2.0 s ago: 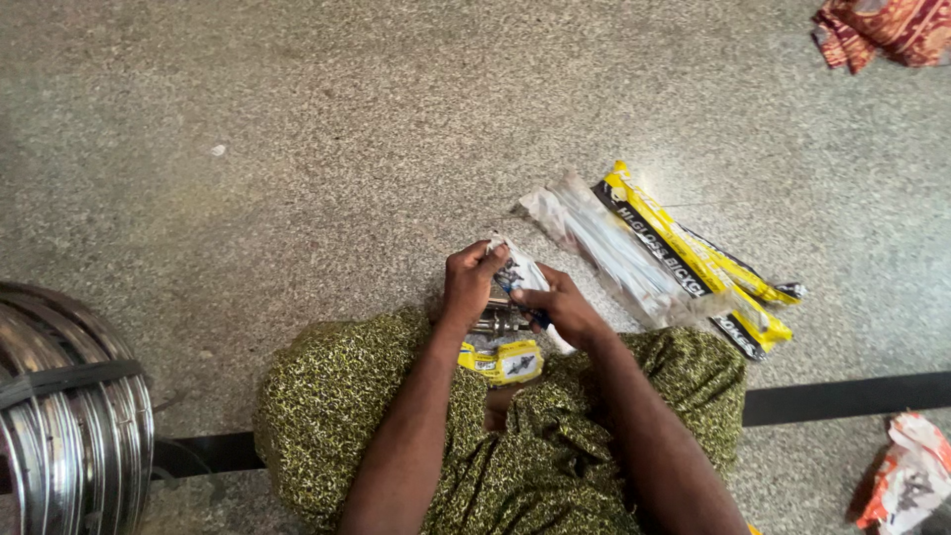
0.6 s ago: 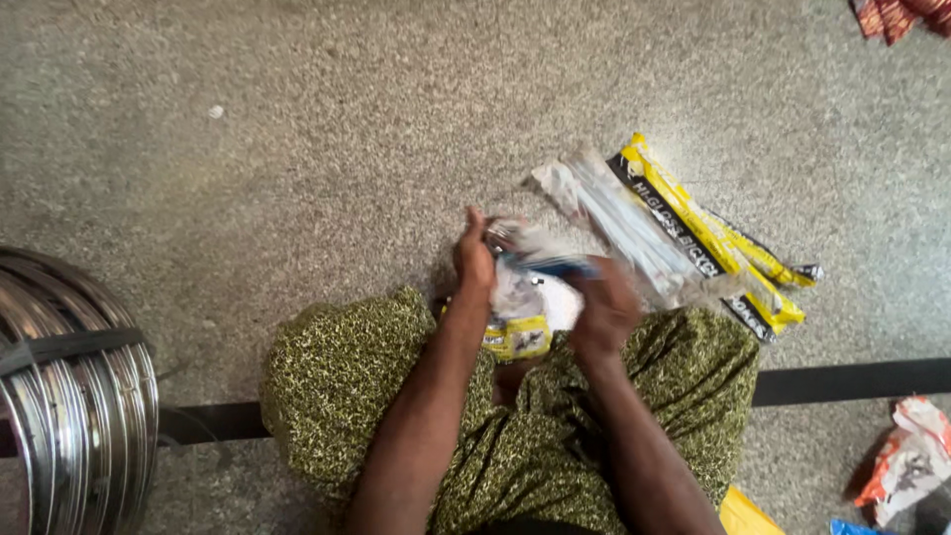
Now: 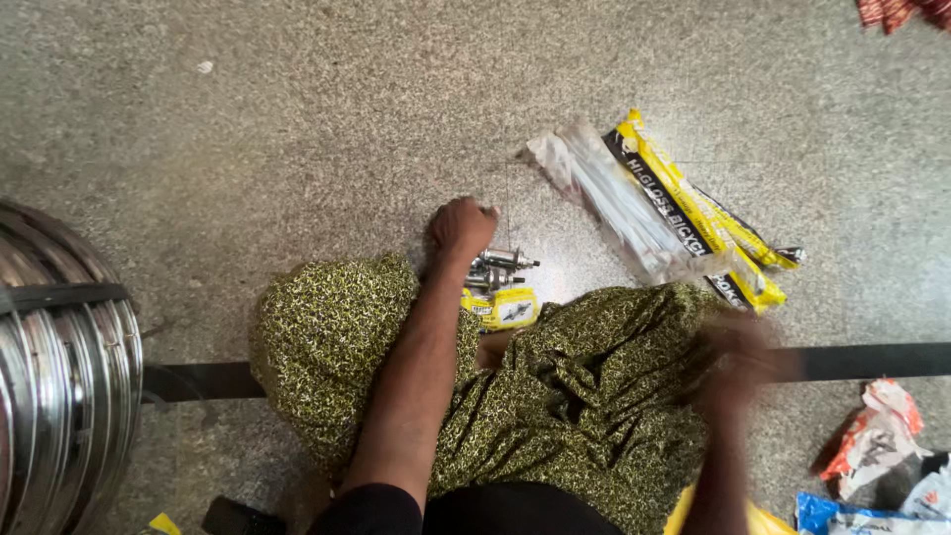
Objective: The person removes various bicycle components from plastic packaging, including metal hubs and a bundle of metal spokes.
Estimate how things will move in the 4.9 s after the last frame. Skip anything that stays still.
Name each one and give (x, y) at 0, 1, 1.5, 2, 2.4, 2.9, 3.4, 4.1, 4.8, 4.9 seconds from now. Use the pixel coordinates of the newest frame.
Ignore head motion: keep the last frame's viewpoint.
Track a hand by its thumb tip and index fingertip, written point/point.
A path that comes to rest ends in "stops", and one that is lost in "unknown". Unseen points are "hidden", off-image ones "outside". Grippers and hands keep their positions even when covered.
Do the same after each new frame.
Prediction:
yellow and clear hub packet: (502, 308) (469, 304) (571, 236) (530, 245) (523, 247) (521, 243) (535, 245) (527, 234) (525, 228) (533, 231)
chrome bicycle hub: hidden (492, 227) (494, 266) stops
left hand: (496, 211)/(479, 219) (505, 229)/(496, 225) (503, 238)/(508, 231) (510, 204)/(516, 204) (489, 194)/(496, 209) (497, 196)/(508, 209) (523, 205)/(536, 210) (509, 196)/(516, 206) (491, 185)/(502, 195) (501, 207)/(506, 212)
right hand: (719, 369)/(734, 344) (493, 323)/(486, 312) (574, 245)/(569, 225) (526, 250)/(518, 238) (517, 258)/(511, 256) (527, 275)/(531, 256) (535, 247)/(518, 249) (520, 270)/(511, 257) (516, 261)/(525, 255) (527, 257)/(533, 243)

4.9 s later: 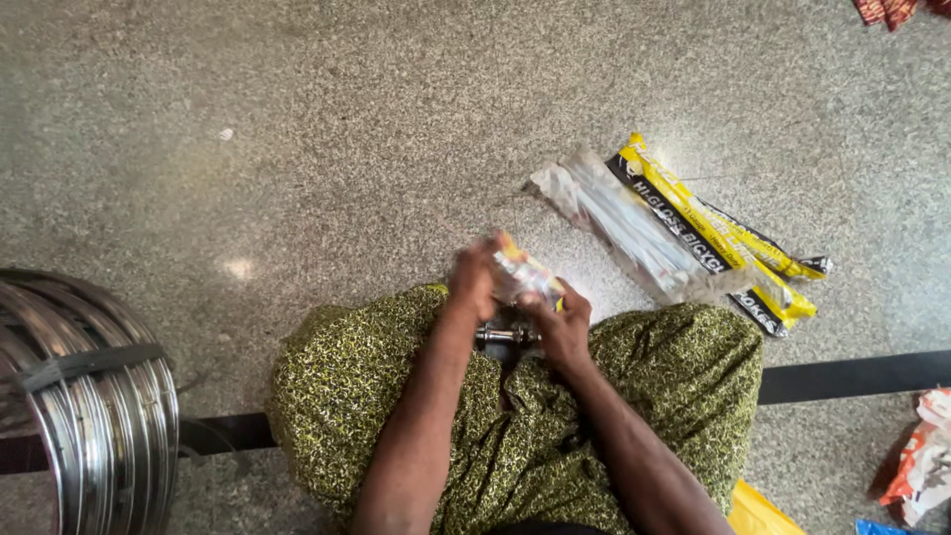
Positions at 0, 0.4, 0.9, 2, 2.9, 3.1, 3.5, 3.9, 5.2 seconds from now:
yellow and clear hub packet: (526, 272) (523, 256) (520, 258) (925, 508) stops
chrome bicycle hub: hidden (501, 259) (496, 256) (472, 293) (536, 278) (534, 281) (546, 287) stops
chrome bicycle hub: (500, 297) (500, 297) (500, 297) (501, 287) (585, 263) stops
clear Mico plastic sleeve: (599, 229) (599, 229) (599, 229) (599, 229) (599, 229) (603, 213) (635, 212) (484, 285) (505, 279)
bundle of metal spokes: (608, 235) (608, 235) (608, 235) (608, 235) (608, 235) (610, 219) (643, 217) (490, 288) (510, 276)
left hand: (499, 243)/(504, 246) (493, 231)/(488, 232) (472, 227)/(482, 228) (478, 251)/(454, 236) (536, 298)/(531, 282) (544, 289)/(535, 280) (542, 255)/(534, 247) (460, 239)/(489, 242) (475, 281)/(486, 295)
right hand: (526, 294)/(532, 277) (524, 302)/(537, 265) (549, 296)/(564, 309) (495, 309)/(486, 254) (599, 257)/(613, 234) (613, 235)/(630, 216) (640, 195)/(639, 202) (538, 359)/(547, 322) (571, 278)/(561, 285)

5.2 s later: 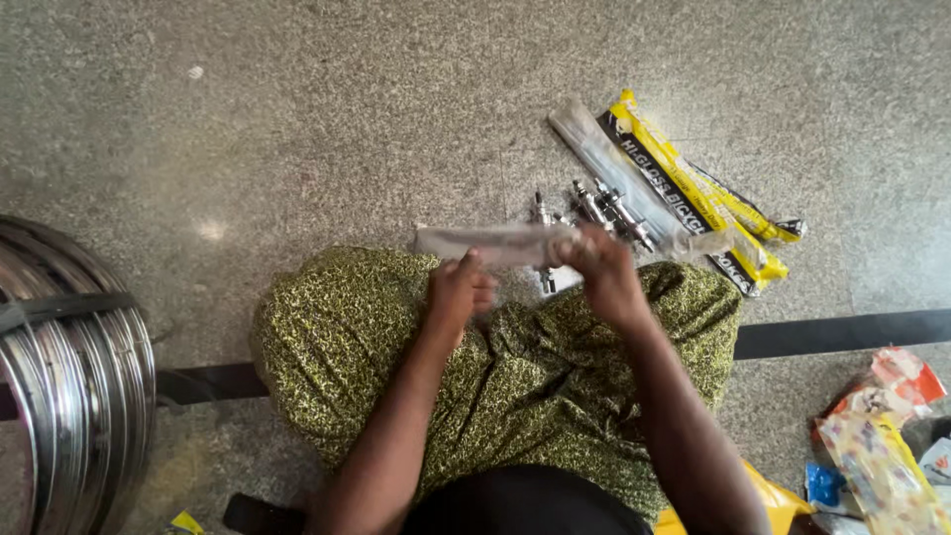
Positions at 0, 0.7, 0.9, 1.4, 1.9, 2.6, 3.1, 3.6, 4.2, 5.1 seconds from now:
clear Mico plastic sleeve: (498, 245) (417, 228) (393, 235) (441, 262) (434, 236) (508, 277) (567, 215) (538, 220) (501, 210) (497, 176)
bundle of metal spokes: (502, 245) (417, 226) (390, 232) (439, 259) (433, 229) (509, 227) (687, 234) (720, 245) (648, 219) (846, 324)
left hand: (467, 252)/(476, 268) (415, 182)/(427, 198) (418, 182)/(424, 197) (480, 225)/(470, 228) (455, 211)/(461, 220) (522, 282)/(516, 267) (500, 254)/(497, 245) (436, 249)/(428, 239) (399, 228)/(400, 210) (397, 166)/(398, 135)
right hand: (562, 246)/(551, 255) (422, 216)/(424, 232) (399, 228)/(426, 184) (460, 236)/(473, 246) (442, 224)/(460, 248) (494, 232)/(502, 218) (767, 221)/(736, 216) (795, 227)/(766, 227) (731, 203)/(703, 205) (912, 307)/(913, 316)

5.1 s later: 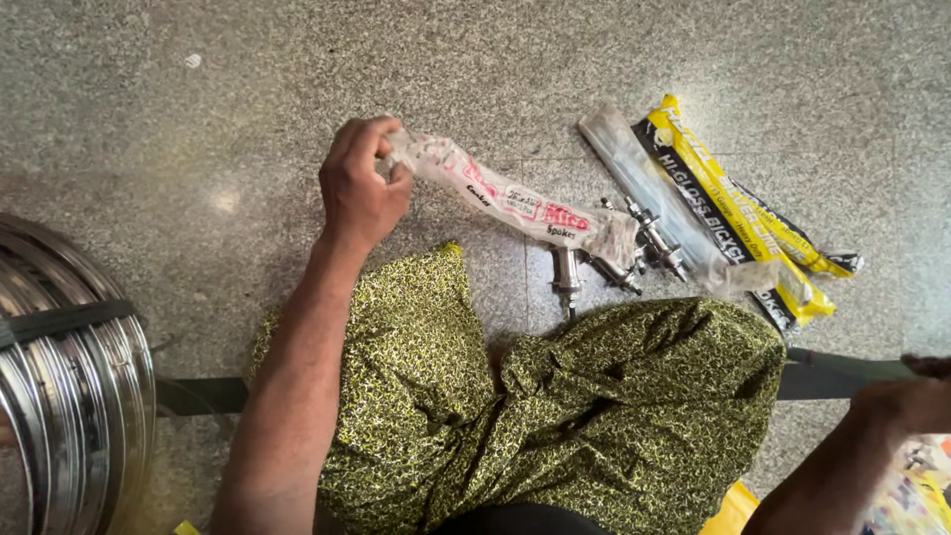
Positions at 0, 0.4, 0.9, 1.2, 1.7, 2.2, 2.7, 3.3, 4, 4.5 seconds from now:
clear Mico plastic sleeve: (508, 198) (451, 192) (440, 207) (446, 199) (399, 174) (393, 166) (397, 162) (381, 152) (378, 141) (393, 132)
bundle of metal spokes: (884, 370) (882, 364) (880, 363) (902, 281) (535, 227) (523, 217) (530, 213) (541, 205) (492, 222) (569, 204)
left hand: (395, 161)/(396, 127) (363, 153)/(355, 117) (361, 141)/(351, 124) (367, 146)/(361, 135) (321, 126)/(315, 120) (283, 116)/(282, 127) (261, 105)/(284, 93) (226, 81)/(238, 79) (420, 153)/(426, 147) (421, 166)/(413, 138)
right hand: outside (949, 338)/(932, 352) (938, 326)/(924, 337) (877, 260)/(868, 261) (501, 222)/(494, 196) (517, 204)/(524, 208) (529, 209)/(534, 210) (538, 202)/(533, 208) (509, 222)/(508, 210) (558, 197)/(571, 200)

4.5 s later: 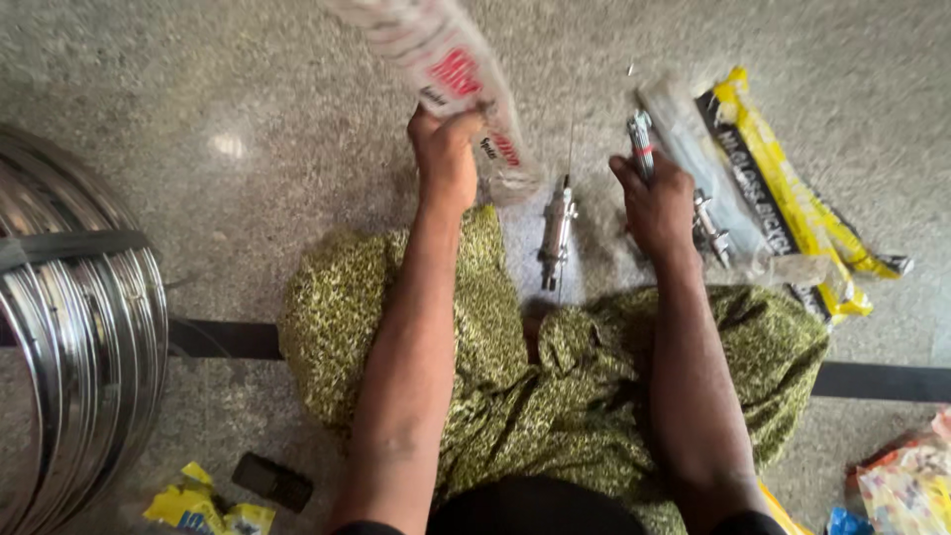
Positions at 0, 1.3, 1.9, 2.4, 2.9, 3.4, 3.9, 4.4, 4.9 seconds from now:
clear Mico plastic sleeve: (453, 77) (468, 142) (457, 124) (423, 151) (455, 132) (513, 143) (692, 196) (790, 249) (901, 308)
bundle of metal spokes: (649, 171) (624, 179) (622, 197) (621, 210) stops
left hand: (478, 118)/(473, 86) (435, 129)/(435, 118) (408, 103)/(404, 88) (325, 96)/(322, 73) (354, 85)/(369, 75) (422, 91)/(421, 72) (661, 224)/(668, 210) (587, 381)/(571, 367) (562, 365)/(563, 353)
right hand: (613, 167)/(625, 172) (606, 145)/(601, 155) (607, 196)/(609, 187) (595, 201)/(588, 182) (563, 226)/(567, 170) (679, 172)/(665, 167) (669, 214)/(663, 189) (787, 247)/(788, 242) (861, 273)/(863, 264)

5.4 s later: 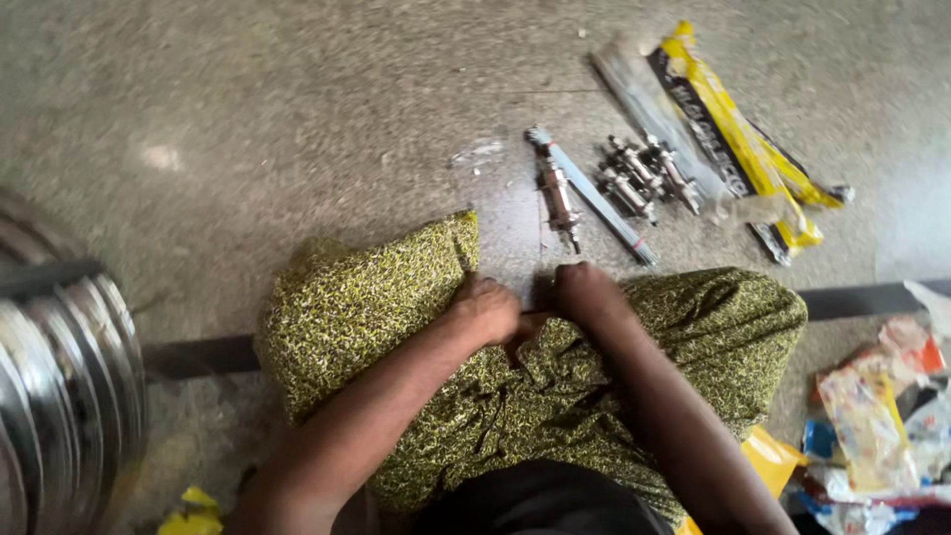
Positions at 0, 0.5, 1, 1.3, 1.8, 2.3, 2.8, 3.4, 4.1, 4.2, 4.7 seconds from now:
chrome bicycle hub: (557, 198) (557, 198) (585, 178) (655, 196) (526, 199) (538, 227) stops
bundle of metal spokes: (590, 196) (590, 196) (590, 196) (590, 196) (590, 196) (590, 189) (531, 302) (560, 374) (564, 381) (563, 379) (575, 313)
left hand: (498, 320)/(490, 331) (508, 283)/(494, 289) (560, 290)/(560, 293) (519, 225)/(528, 223) (502, 175)/(504, 173) (533, 200)/(535, 199) (531, 210)/(535, 212) (581, 350)/(601, 351) (590, 317)/(590, 337) (587, 306)/(580, 333) (582, 279)/(596, 304)
right hand: (541, 299)/(555, 297) (575, 234)/(581, 218) (565, 217)/(574, 217) (627, 233)/(637, 231) (524, 243)/(545, 227) (588, 199)/(593, 183) (532, 287)/(538, 286) (634, 344)/(619, 312) (596, 355)/(589, 329) (593, 346)/(592, 329) (639, 224)/(628, 187)

